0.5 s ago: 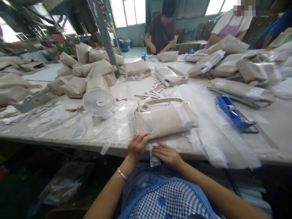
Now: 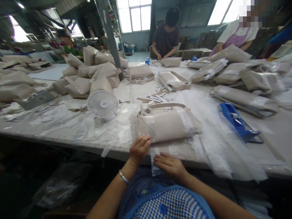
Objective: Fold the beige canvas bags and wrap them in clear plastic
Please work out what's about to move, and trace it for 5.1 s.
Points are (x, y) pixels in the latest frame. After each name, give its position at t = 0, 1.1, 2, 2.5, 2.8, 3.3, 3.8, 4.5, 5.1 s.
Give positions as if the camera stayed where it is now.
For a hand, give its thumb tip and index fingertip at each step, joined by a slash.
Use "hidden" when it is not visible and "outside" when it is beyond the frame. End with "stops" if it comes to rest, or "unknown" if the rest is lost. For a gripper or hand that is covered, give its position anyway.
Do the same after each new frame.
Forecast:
beige canvas bag with plastic bands: (167, 125) (161, 125) (164, 124) (163, 123) (162, 125) (163, 128) (162, 126) (168, 122) (170, 119)
piece of clear tape: hidden hidden (257, 138) (268, 137) (240, 136) (149, 130) (149, 126) hidden hidden
left hand: (149, 142)/(153, 140) (146, 142)/(153, 134) (148, 142)/(153, 133) (149, 143)/(154, 134) (147, 142)/(152, 134) (147, 142)/(152, 135) (147, 142)/(152, 135) (151, 127)/(150, 117) (159, 121)/(157, 115)
right hand: (162, 166)/(154, 164) (207, 125)/(206, 119) (260, 140)/(256, 142) (283, 151)/(272, 145) (253, 142)/(239, 138) (151, 129)/(154, 127) (148, 126)/(150, 117) (171, 133)/(166, 141) (172, 127)/(164, 130)

